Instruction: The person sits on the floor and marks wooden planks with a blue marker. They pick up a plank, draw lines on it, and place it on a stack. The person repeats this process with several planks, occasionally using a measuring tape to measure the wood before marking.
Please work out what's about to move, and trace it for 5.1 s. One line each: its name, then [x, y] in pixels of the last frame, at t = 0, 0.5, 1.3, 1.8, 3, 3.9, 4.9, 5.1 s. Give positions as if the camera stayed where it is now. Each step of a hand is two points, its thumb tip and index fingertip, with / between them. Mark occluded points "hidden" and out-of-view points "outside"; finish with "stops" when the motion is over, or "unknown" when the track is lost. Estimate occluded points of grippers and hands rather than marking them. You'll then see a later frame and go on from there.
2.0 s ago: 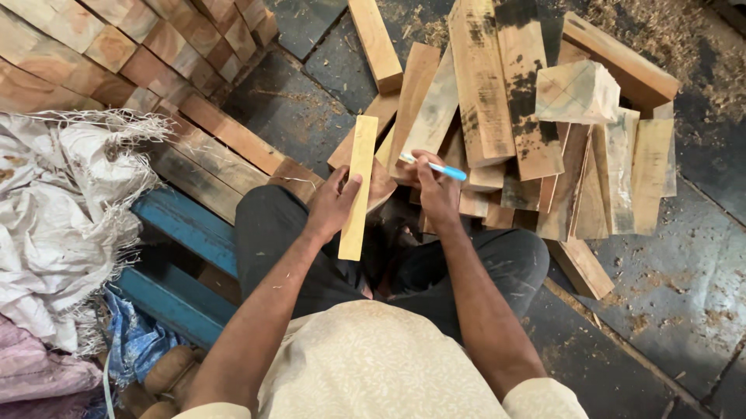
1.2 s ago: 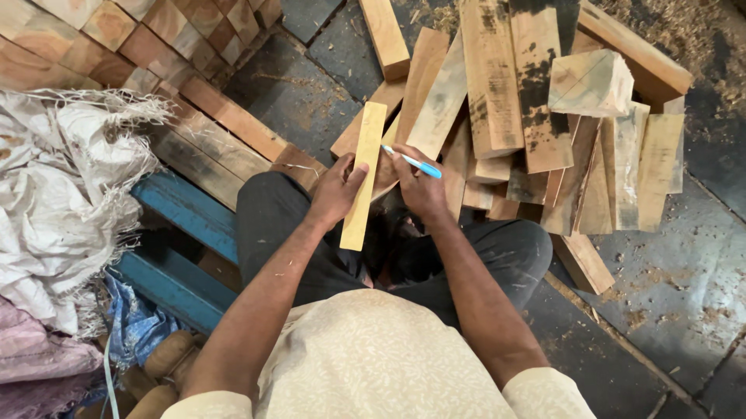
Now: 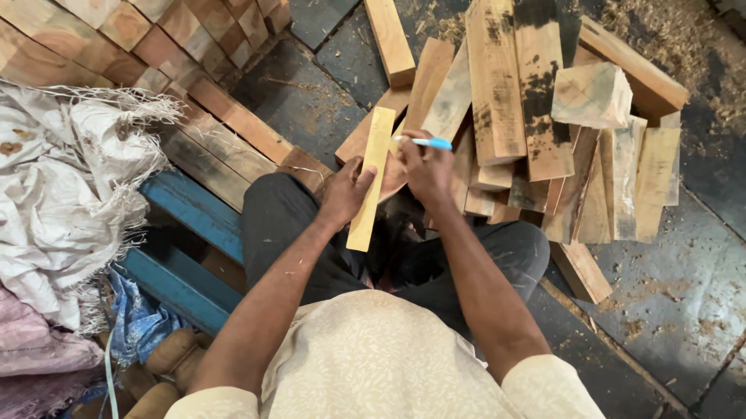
flat yellow wooden strip: [371, 178] [316, 182] [370, 176] [372, 177] [371, 177] [246, 165] [225, 190] [231, 196]
blue and white marker: [424, 142] [389, 155] [445, 161] [424, 160] [412, 155] [402, 190] [306, 139] [308, 150]
tan wooden block: [388, 175] [360, 179] [391, 171] [397, 167] [393, 175] [380, 175] [307, 30] [307, 30]
left hand: [372, 169]/[367, 162] [307, 170]/[317, 173] [369, 163]/[372, 162] [373, 165]/[372, 164] [373, 166]/[369, 161] [235, 162]/[244, 159] [220, 186]/[213, 186] [227, 195]/[217, 192]
right hand: [405, 142]/[403, 138] [379, 182]/[384, 143] [434, 155]/[427, 148] [411, 155]/[406, 148] [398, 156]/[398, 166] [362, 209]/[390, 186] [308, 140]/[308, 137] [306, 154]/[311, 152]

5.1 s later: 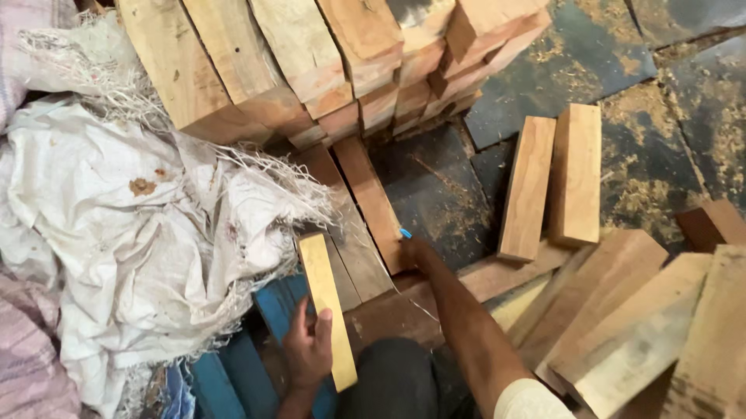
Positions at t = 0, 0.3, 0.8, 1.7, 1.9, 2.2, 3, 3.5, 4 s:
flat yellow wooden strip: [328, 311] [326, 318] [318, 314] [286, 311] [277, 316] [414, 393] outside stops
blue and white marker: [404, 233] [427, 230] [455, 203] [437, 250] [483, 342] [532, 410] outside outside outside
reddish wooden block: [372, 205] [370, 210] [420, 168] [415, 260] [453, 367] outside outside outside outside
left hand: [326, 312]/[313, 293] [325, 319]/[313, 299] [317, 317]/[304, 298] [284, 313]/[273, 299] [275, 315]/[260, 304] [408, 398]/[412, 376] outside outside outside/[548, 415]
right hand: [401, 238]/[406, 234] [403, 240]/[414, 237] [439, 215]/[459, 190] [420, 264]/[427, 261] [464, 332]/[444, 330] [524, 387]/[491, 372] [537, 405]/[495, 396] outside outside

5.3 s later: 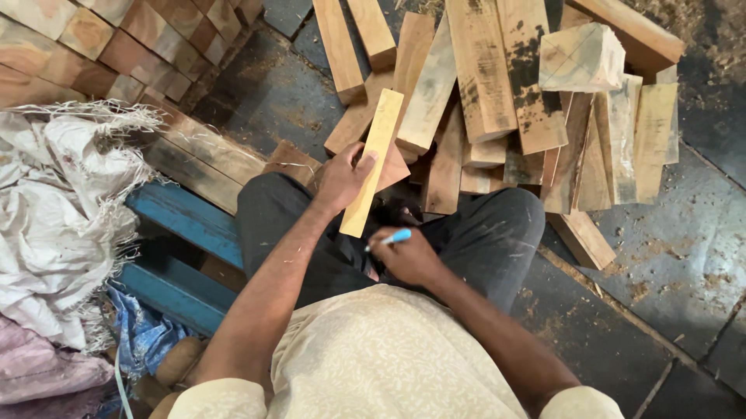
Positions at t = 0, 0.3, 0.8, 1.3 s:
flat yellow wooden strip: [372, 163] [333, 158] [349, 163] [367, 167]
blue and white marker: [389, 240] [418, 160] [406, 176] [430, 168]
left hand: [373, 156]/[366, 148] [329, 150]/[337, 148] [343, 156]/[348, 154] [366, 156]/[365, 149]
right hand: [378, 239]/[376, 238] [403, 196]/[410, 140] [363, 182]/[412, 161] [418, 158]/[422, 153]

